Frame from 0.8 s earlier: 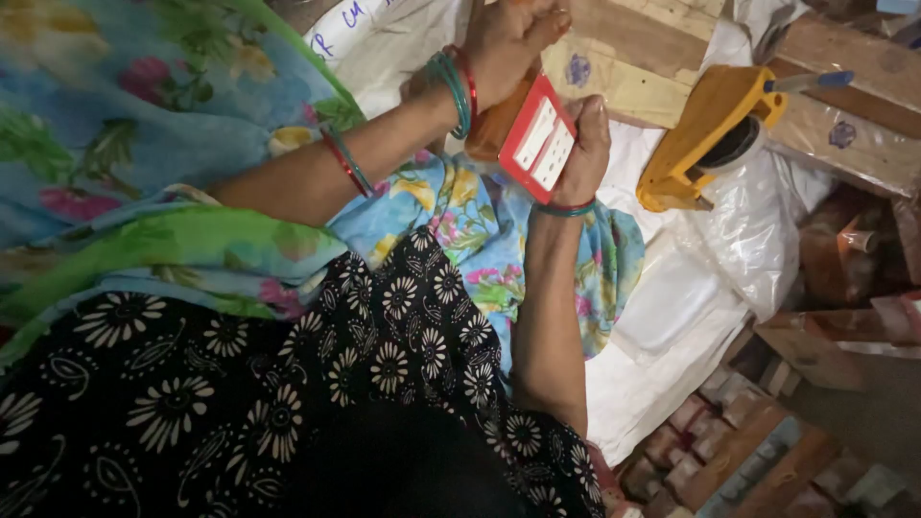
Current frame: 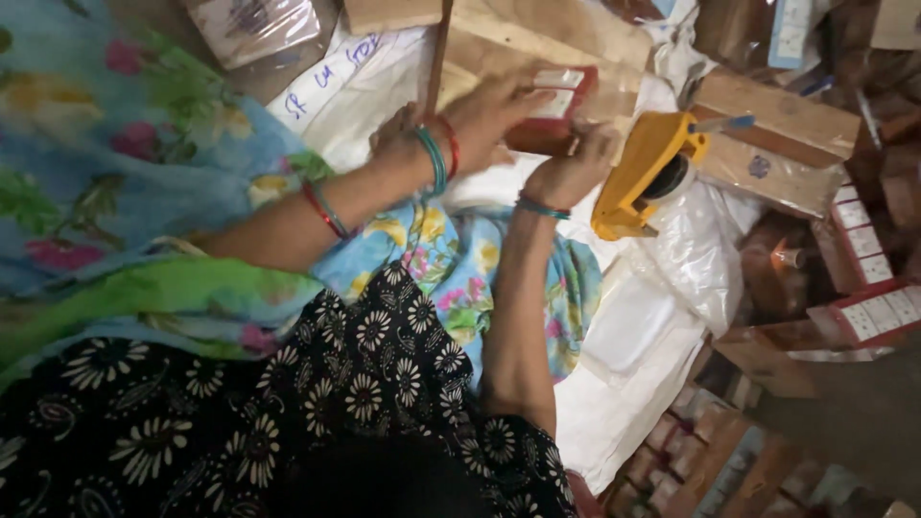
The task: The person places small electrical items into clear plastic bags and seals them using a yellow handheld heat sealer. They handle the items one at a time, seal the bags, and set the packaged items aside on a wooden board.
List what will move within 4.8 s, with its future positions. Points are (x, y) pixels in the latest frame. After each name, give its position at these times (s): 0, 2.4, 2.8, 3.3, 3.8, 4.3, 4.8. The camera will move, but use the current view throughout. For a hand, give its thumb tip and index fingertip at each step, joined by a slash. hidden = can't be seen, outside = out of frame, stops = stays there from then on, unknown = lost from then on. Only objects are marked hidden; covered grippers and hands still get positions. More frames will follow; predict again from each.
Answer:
small red-faced wooden switch box in clear plastic: (550, 109) (518, 97) (520, 100) (510, 87) (510, 100) (505, 89) (515, 90)
right hand: (600, 125)/(592, 127) (510, 137)/(525, 89) (511, 126)/(525, 96) (517, 124)/(522, 88) (533, 94)/(543, 81) (537, 68)/(549, 51) (535, 87)/(539, 68)

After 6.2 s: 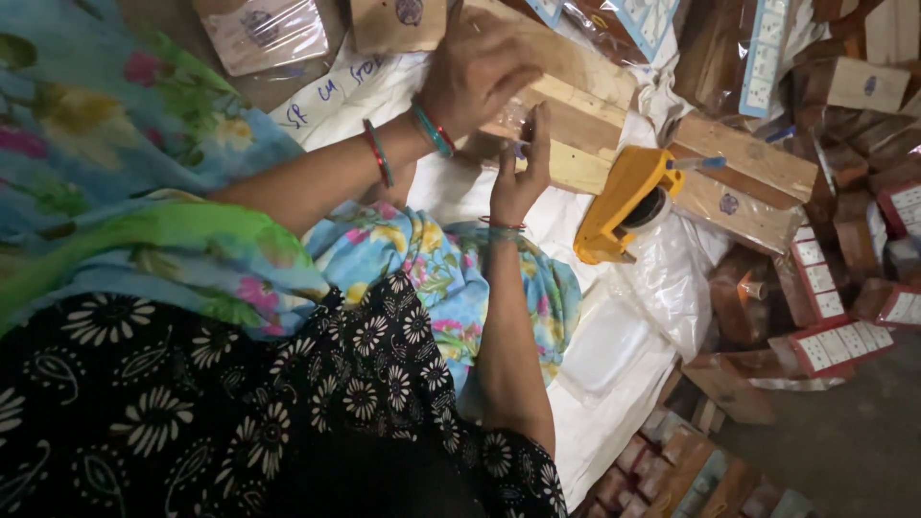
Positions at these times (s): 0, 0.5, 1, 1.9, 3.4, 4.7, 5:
left hand: (523, 77)/(519, 64) (455, 123)/(471, 70) (484, 117)/(510, 111) (501, 91)/(487, 51) (495, 109)/(508, 89) (500, 98)/(499, 91) (487, 94)/(505, 83)
right hand: (507, 144)/(541, 108) (515, 146)/(538, 111) (516, 141)/(523, 116) (534, 106)/(529, 95) (505, 130)/(512, 99) (512, 109)/(520, 111) (518, 116)/(519, 122)

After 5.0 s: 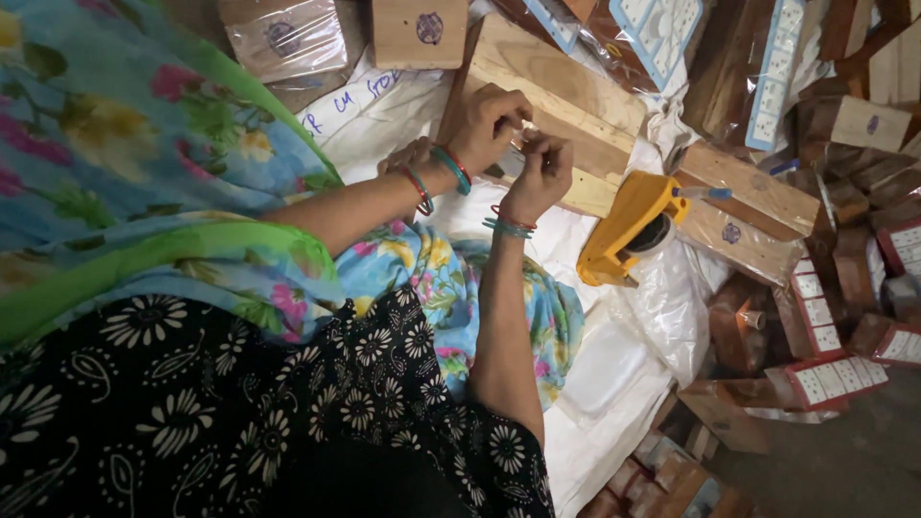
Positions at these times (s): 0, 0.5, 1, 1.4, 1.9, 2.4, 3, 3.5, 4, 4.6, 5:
small red-faced wooden switch box in clear plastic: (509, 145) (526, 143) (535, 154) (545, 150) (545, 144) (534, 135) (536, 142) (529, 148) (534, 138) (534, 138) (533, 130)
left hand: (507, 124)/(525, 114) (519, 147)/(525, 141) (531, 159)/(536, 154) (526, 157)/(533, 153) (533, 155)/(536, 149) (531, 152)/(542, 144) (530, 164)/(551, 147) (502, 157)/(519, 121) (509, 141)/(497, 71) (506, 127)/(515, 67) (505, 129)/(522, 72)
right hand: (536, 145)/(536, 150) (546, 163)/(549, 165) (632, 275)/(643, 266) (652, 300)/(642, 304) (630, 246)/(619, 252) (559, 138)/(571, 147) (531, 159)/(534, 178) (656, 259)/(662, 264) (655, 266)/(649, 267) (605, 264)/(604, 270) (552, 138)/(552, 135)

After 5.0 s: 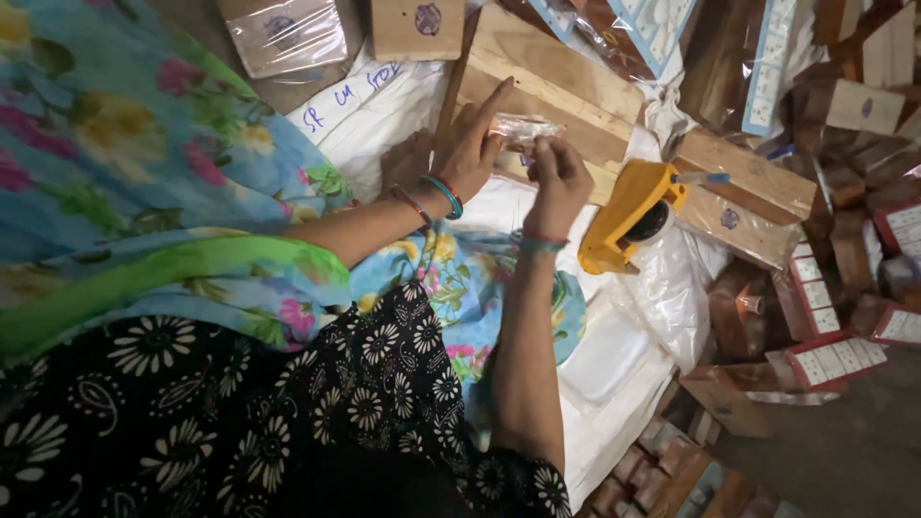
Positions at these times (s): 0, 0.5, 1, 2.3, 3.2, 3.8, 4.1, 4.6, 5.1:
small red-faced wooden switch box in clear plastic: (521, 140) (532, 148) (528, 161) (544, 152) (543, 158) (536, 153) (536, 151) (518, 141) (515, 137)
left hand: (493, 139)/(507, 83) (516, 138)/(533, 115) (516, 178)/(536, 130) (504, 154)/(554, 162) (528, 169)/(563, 140) (520, 174)/(553, 96) (518, 157)/(538, 118) (528, 124)/(512, 91) (520, 92)/(521, 85)
right hand: (540, 147)/(541, 143) (520, 154)/(548, 151) (496, 187)/(514, 197) (633, 292)/(629, 293) (552, 160)/(567, 163) (517, 183)/(533, 194) (533, 191)/(568, 188) (500, 178)/(542, 148) (503, 177)/(542, 146)

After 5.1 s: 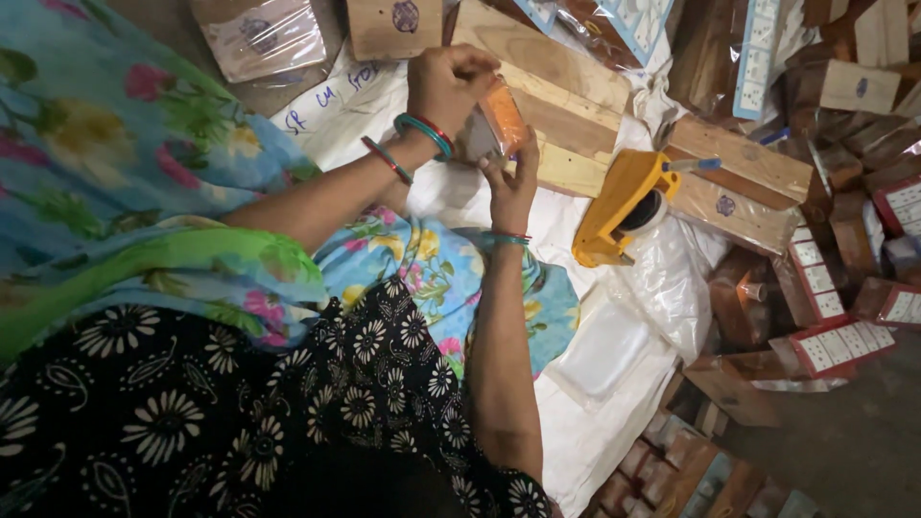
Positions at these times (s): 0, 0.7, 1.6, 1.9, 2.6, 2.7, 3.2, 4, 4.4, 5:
small red-faced wooden switch box in clear plastic: (492, 121) (494, 122) (513, 133) (518, 128) (512, 127) (509, 121) (517, 112) (521, 123) (498, 142) (498, 128)
left hand: (491, 73)/(492, 66) (491, 83)/(491, 80) (492, 143)/(504, 117) (495, 129)/(510, 106) (491, 111)/(499, 102) (491, 105)/(496, 99) (505, 96)/(504, 35) (511, 128)/(509, 74) (517, 119)/(529, 68) (478, 192)/(528, 140)
right hand: (484, 163)/(522, 129) (481, 162)/(509, 137) (667, 267)/(682, 264) (646, 244)/(640, 241) (610, 261)/(612, 257) (621, 249)/(622, 249) (525, 88)/(537, 82) (556, 152)/(548, 150) (529, 168)/(529, 162) (568, 191)/(574, 183)

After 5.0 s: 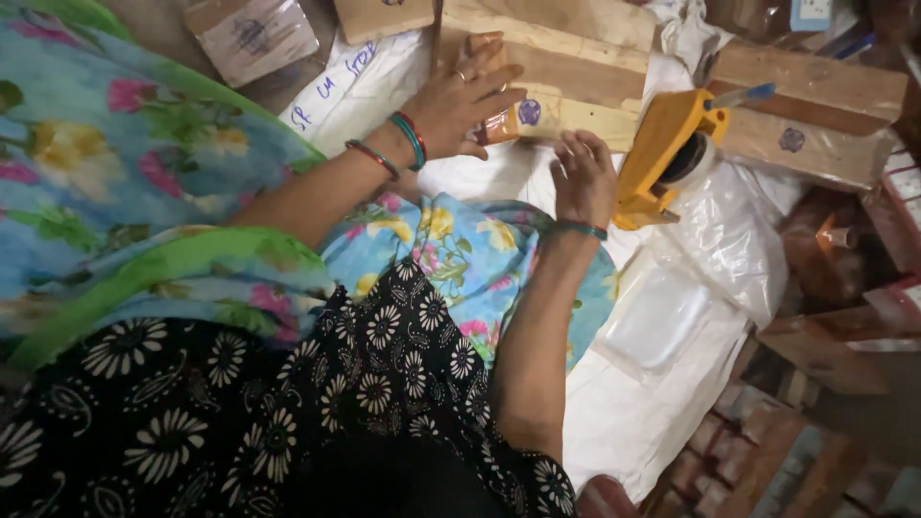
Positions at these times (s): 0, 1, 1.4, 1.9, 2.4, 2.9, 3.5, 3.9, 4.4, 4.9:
small red-faced wooden switch box in clear plastic: (489, 89) (496, 76) (507, 71) (498, 78) (502, 73) (511, 73) (503, 65) (507, 76) (524, 125) (516, 105)
left hand: (479, 161)/(522, 96) (496, 146)/(520, 88) (497, 141)/(523, 85) (496, 140)/(524, 74) (500, 137)/(532, 90) (502, 136)/(523, 105) (476, 107)/(479, 25) (486, 121)/(491, 48) (509, 127)/(514, 78) (491, 98)/(489, 95)
right hand: (578, 146)/(584, 137) (706, 199)/(706, 198) (693, 200)/(686, 205) (626, 220)/(621, 226) (522, 115)/(529, 111) (512, 137)/(526, 145) (544, 125)/(542, 127) (559, 119)/(519, 111) (547, 134)/(542, 125) (534, 136)/(518, 127)

